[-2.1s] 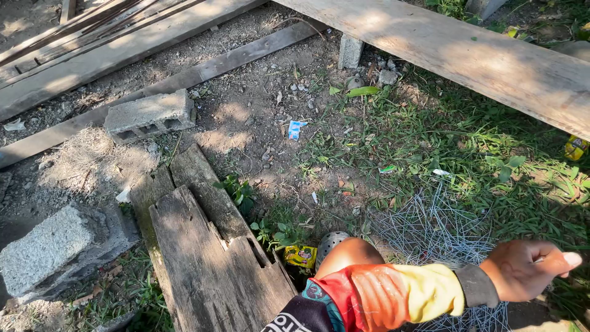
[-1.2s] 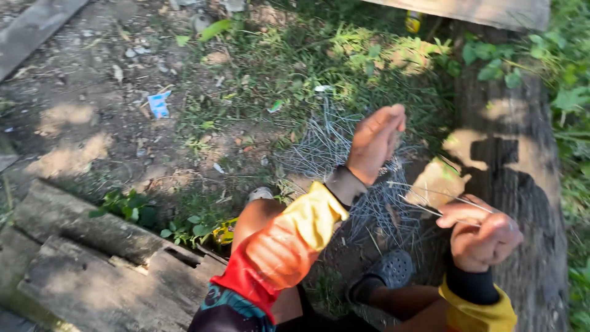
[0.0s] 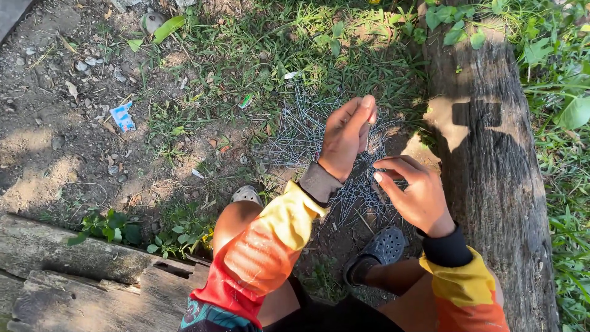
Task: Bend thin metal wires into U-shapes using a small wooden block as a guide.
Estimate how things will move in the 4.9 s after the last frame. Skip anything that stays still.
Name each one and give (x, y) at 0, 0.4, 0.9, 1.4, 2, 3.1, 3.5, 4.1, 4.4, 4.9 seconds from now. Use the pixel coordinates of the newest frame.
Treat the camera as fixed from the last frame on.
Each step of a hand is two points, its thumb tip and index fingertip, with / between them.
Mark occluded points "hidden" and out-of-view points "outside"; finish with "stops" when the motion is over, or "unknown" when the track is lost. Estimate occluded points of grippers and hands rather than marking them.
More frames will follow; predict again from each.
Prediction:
thick bundle of bent wires: (363, 149) (365, 154) (381, 162) (384, 162) (391, 167) (412, 162) (391, 168) (329, 103) (322, 102) (335, 94)
thin U-shaped wire: (371, 166) (371, 165) (381, 170) (384, 169) hidden hidden hidden hidden hidden hidden
left hand: (369, 98)/(376, 120) (373, 101)/(378, 124) (392, 119)/(390, 138) (397, 124)/(395, 139) (401, 136)/(412, 129) (427, 159)/(416, 141) (395, 134)/(397, 154) (342, 89)/(347, 108) (338, 86)/(347, 103) (316, 65)/(328, 85)
right hand: (379, 172)/(375, 166) (379, 171)/(374, 162) (376, 174)/(379, 157) (377, 171)/(382, 162) (376, 170)/(386, 169) (405, 159)/(412, 154) (379, 168)/(385, 169) (378, 181)/(385, 184) (364, 194)/(369, 197) (350, 200)/(351, 201)

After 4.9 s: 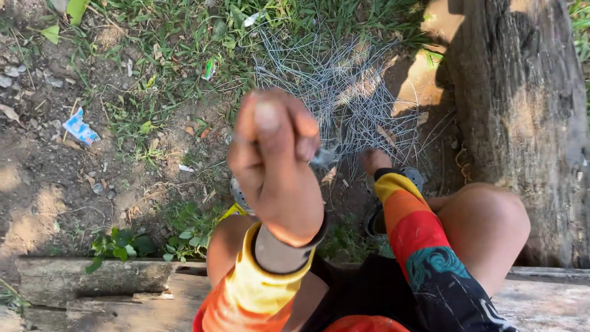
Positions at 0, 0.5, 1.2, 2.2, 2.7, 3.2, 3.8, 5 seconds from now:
thick bundle of bent wires: (321, 157) (324, 92) (399, 131) (431, 148) (415, 139) (413, 146) (426, 158) (427, 196)
small bunch of U-shaped wires: hidden (343, 129) (439, 144) (452, 155) (447, 166) (445, 164) (458, 171) (469, 171)
left hand: (267, 110)/(303, 133) (264, 58)/(293, 84) (446, 104)/(426, 129) (467, 145)/(455, 146) (450, 128)/(441, 138) (454, 131)/(447, 142) (475, 146)/(473, 159) (474, 147)/(477, 162)
right hand: (362, 157)/(364, 156) (339, 144)/(348, 141) (442, 136)/(437, 127) (449, 166)/(452, 159) (447, 176)/(444, 172) (449, 169)/(440, 164) (457, 161)/(456, 156) (473, 164)/(469, 164)

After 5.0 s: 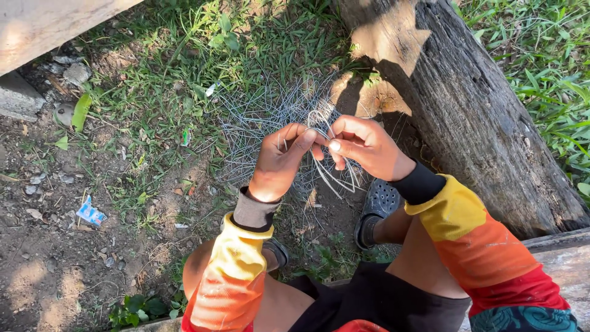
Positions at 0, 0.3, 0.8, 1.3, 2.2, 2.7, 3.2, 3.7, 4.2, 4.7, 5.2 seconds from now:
thick bundle of bent wires: (297, 175) (295, 182) (284, 149) (282, 147) (285, 141) (278, 134) (279, 132) (244, 131) (206, 130) (229, 131) (237, 130)
small bunch of U-shaped wires: (326, 150) (322, 149) (318, 143) (318, 136) (310, 152) (306, 162) (313, 152) (306, 157) (299, 163) (303, 167) (295, 166)
left hand: (313, 131)/(322, 142) (308, 131)/(320, 137) (315, 133)/(325, 135) (313, 132)/(323, 131) (316, 136)/(318, 124) (310, 131)/(313, 124) (308, 127)/(312, 124) (224, 105)/(233, 103) (216, 101)/(225, 98) (243, 102)/(250, 100) (250, 104)/(259, 104)
right hand: (331, 145)/(334, 147) (328, 143)/(326, 145) (331, 143)/(325, 129) (330, 142)/(323, 124) (313, 156)/(309, 142) (309, 155)/(312, 164) (313, 152)/(314, 158) (331, 141)/(331, 147) (314, 167)/(309, 174) (307, 168)/(300, 174) (305, 165)/(293, 169)

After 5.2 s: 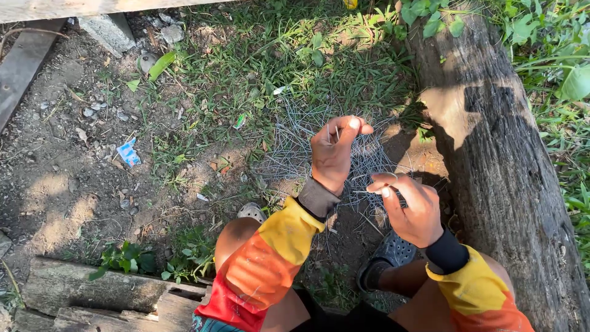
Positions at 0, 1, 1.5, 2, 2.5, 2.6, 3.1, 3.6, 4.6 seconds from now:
thick bundle of bent wires: (334, 136) (362, 149) (360, 150) (361, 151) (368, 153) (368, 150) (370, 156) (350, 145) (325, 125)
small bunch of U-shaped wires: (378, 184) (399, 175) (381, 163) (385, 176) (389, 180) (391, 178) (390, 185) (367, 188) (356, 178)
left hand: (355, 120)/(362, 123) (379, 136)/(383, 143) (373, 141)/(378, 143) (374, 140)/(378, 141) (381, 140)/(383, 142) (379, 138)/(383, 144) (382, 147)/(385, 151) (361, 130)/(368, 134) (341, 113)/(350, 118)
right hand: (389, 187)/(375, 186) (398, 159)/(396, 153) (381, 176)/(376, 172) (391, 173)/(380, 173) (397, 173)/(384, 175) (402, 171)/(387, 176) (405, 166)/(383, 182) (394, 164)/(386, 196) (370, 184)/(357, 186)

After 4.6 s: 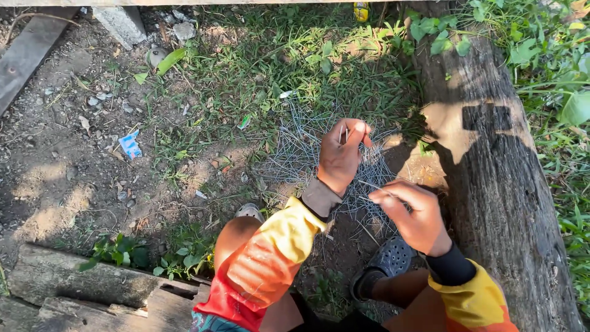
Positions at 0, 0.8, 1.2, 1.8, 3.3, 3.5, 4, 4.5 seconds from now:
thick bundle of bent wires: (343, 136) (367, 169) (367, 204) (370, 209) (366, 208) (366, 208) (364, 212) (364, 212)
small bunch of U-shaped wires: (373, 189) (391, 189) (407, 187) (422, 188) (441, 148) (446, 146) (439, 165) (406, 199)
left hand: (360, 125)/(368, 131) (400, 158)/(403, 172) (407, 166)/(407, 184) (419, 174)/(416, 195) (409, 166)/(410, 187) (411, 168)/(401, 191) (415, 180)/(408, 201) (417, 177)/(410, 204)
right hand: (388, 196)/(374, 197) (406, 179)/(406, 165) (415, 177)/(409, 179) (438, 178)/(428, 184) (456, 169)/(438, 189) (466, 169)/(461, 204) (452, 172)/(442, 172) (423, 178)/(413, 178)

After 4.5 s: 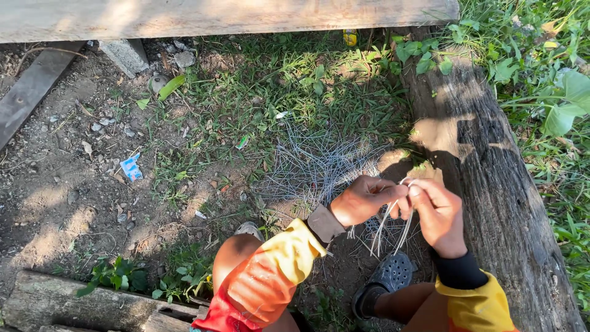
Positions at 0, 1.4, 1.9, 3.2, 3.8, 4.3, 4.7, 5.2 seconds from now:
thick bundle of bent wires: (360, 221) hidden hidden hidden (369, 189) (368, 186) (378, 196) (396, 213)
small bunch of U-shaped wires: (398, 207) (385, 213) (395, 197) (368, 190) (380, 217) (403, 202) (412, 198) (419, 199)
left hand: (407, 186)/(402, 212) (375, 158)/(382, 167) (324, 123)/(339, 133) (365, 147)/(377, 168) (399, 187)/(394, 205) (397, 185)/(393, 201) (404, 198)/(406, 211) (420, 213)/(409, 224)
right hand: (414, 187)/(404, 188) (416, 189)/(405, 200) (424, 195)/(412, 199) (377, 191)/(369, 185) (403, 190)/(394, 200) (426, 184)/(417, 196) (441, 173)/(426, 180) (451, 172)/(435, 161)

